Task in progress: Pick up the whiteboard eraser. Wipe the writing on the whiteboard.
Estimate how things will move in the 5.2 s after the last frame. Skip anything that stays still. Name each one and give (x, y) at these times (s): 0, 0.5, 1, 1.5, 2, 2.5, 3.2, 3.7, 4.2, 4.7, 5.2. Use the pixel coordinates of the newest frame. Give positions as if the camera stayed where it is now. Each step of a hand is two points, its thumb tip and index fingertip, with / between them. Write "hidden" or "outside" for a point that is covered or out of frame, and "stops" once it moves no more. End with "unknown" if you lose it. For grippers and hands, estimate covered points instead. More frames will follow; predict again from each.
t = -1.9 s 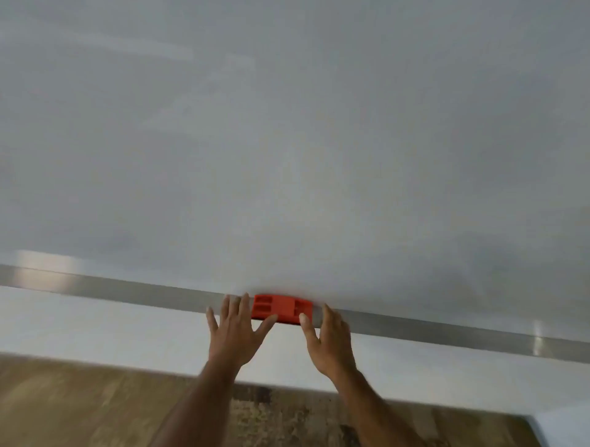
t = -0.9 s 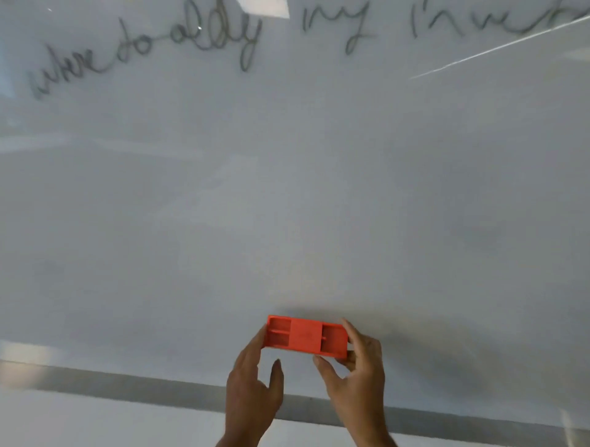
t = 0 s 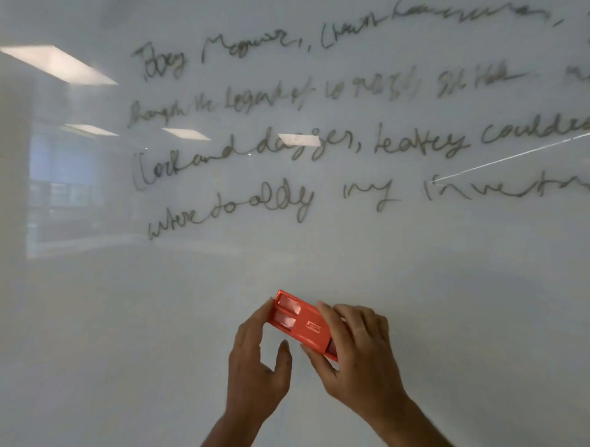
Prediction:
red whiteboard eraser: (308, 325) (301, 219) (262, 173) (237, 185) (338, 123) (184, 176) (160, 187) (150, 237) (161, 159) (157, 124) (149, 111)
left hand: (283, 346)/(270, 300) (181, 247)/(157, 214) (125, 189)/(101, 157) (121, 158)/(99, 130) (130, 153)/(107, 122) (124, 153)/(104, 122) (105, 148)/(102, 124) (106, 149)/(104, 125) (106, 149)/(102, 126) (106, 150)/(102, 125) (108, 142)/(95, 114)
right hand: (302, 345)/(320, 302) (295, 234)/(306, 200) (253, 184)/(262, 153) (240, 199)/(232, 172) (316, 133)/(340, 99) (193, 191)/(177, 163) (171, 195)/(154, 170) (164, 252)/(137, 231) (165, 174)/(154, 146) (165, 139)/(152, 108) (157, 121)/(143, 91)

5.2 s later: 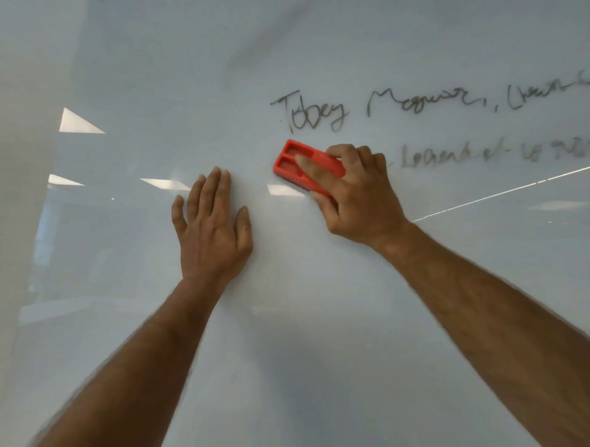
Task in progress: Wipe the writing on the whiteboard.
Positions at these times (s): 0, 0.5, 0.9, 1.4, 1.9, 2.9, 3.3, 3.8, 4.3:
red whiteboard eraser: (312, 170) (328, 144) (319, 82) (327, 117) (283, 130) (478, 74) (417, 143) (365, 136) (283, 91)
left hand: (237, 208)/(218, 171) (264, 196)/(219, 157) (317, 184)/(254, 135) (317, 186)/(251, 142) (318, 187)/(239, 139) (392, 237)/(333, 170) (392, 234)/(329, 170) (384, 237)/(323, 172) (381, 234)/(327, 168)
right hand: (316, 182)/(306, 146) (331, 161)/(325, 123) (317, 104)/(320, 61) (338, 133)/(329, 94) (288, 150)/(275, 112) (469, 94)/(485, 50) (415, 163)/(415, 125) (362, 157)/(360, 117) (285, 115)/(280, 69)

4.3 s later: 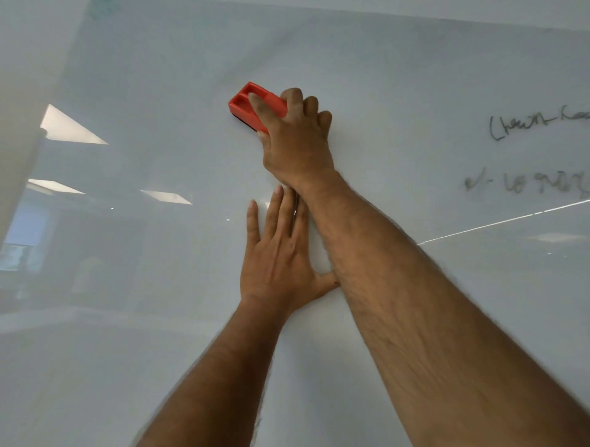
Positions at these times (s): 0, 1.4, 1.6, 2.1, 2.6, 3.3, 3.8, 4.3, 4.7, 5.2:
red whiteboard eraser: (263, 111) outside outside (542, 161) (460, 221) outside outside outside outside outside
left hand: (351, 262)/(303, 190) (499, 258)/(419, 185) (496, 257)/(420, 185) (505, 266)/(418, 188) (493, 276)/(399, 202) (571, 282)/(503, 200) (576, 266)/(529, 205) (568, 261)/(528, 205) (569, 265)/(527, 207) outside
right hand: (264, 134)/(260, 90) outside outside (524, 188)/(540, 146) (462, 248)/(460, 208) outside outside outside outside outside

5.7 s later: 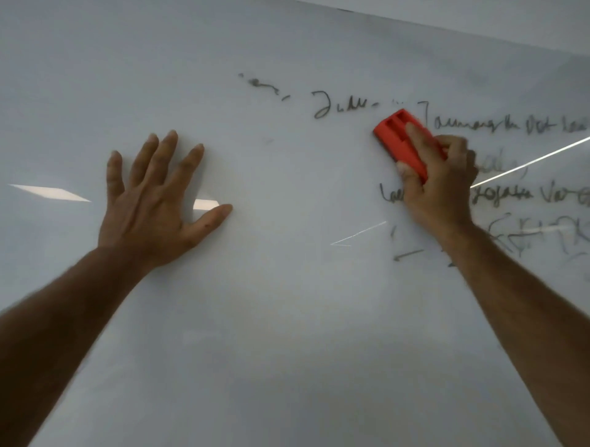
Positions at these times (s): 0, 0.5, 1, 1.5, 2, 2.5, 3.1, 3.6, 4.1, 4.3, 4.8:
red whiteboard eraser: (409, 145) (372, 187) (298, 119) (262, 64) (363, 74) (379, 243) (446, 254) (555, 232) (535, 292) outside (526, 217)
left hand: (222, 204)/(193, 146) (244, 193)/(204, 137) (243, 191)/(194, 134) (243, 190)/(180, 133) (243, 191)/(182, 137) (328, 214)/(308, 166) (351, 215)/(331, 168) (359, 214)/(332, 168) (455, 210)/(422, 162) stops
right hand: (398, 170)/(409, 131) (374, 204)/(369, 168) (298, 142)/(290, 102) (260, 84)/(258, 39) (376, 100)/(382, 59) (385, 267)/(374, 233) (449, 274)/(449, 238) (551, 248)/(564, 216) (541, 304)/(534, 278) outside (531, 237)/(530, 205)

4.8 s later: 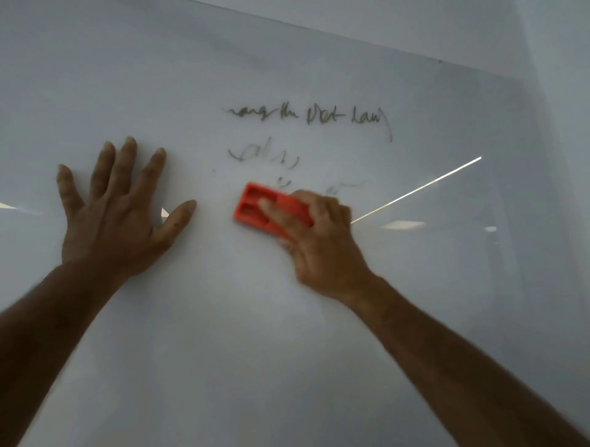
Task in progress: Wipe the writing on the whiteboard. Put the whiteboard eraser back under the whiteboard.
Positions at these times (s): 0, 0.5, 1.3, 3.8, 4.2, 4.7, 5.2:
red whiteboard eraser: (274, 212) (401, 113) (339, 107) hidden outside outside outside
left hand: (187, 202)/(154, 150) (187, 201)/(154, 150) (187, 199)/(131, 147) unknown
right hand: (285, 234)/(272, 198) (394, 130)/(413, 98) (331, 126)/(341, 89) unknown

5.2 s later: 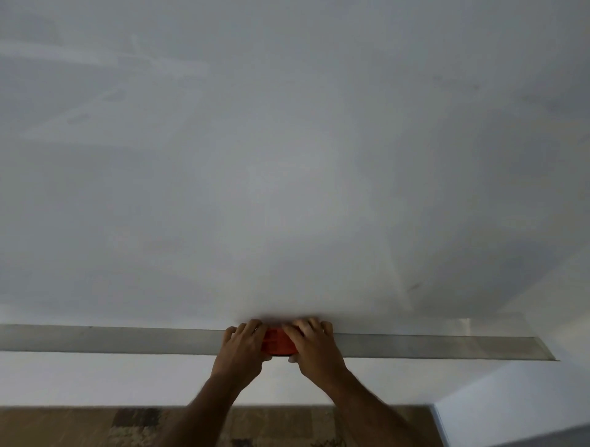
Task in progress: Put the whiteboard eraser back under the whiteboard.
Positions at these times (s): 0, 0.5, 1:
left hand: (265, 384)/(264, 345) (259, 381)/(263, 348) (278, 368)/(262, 338)

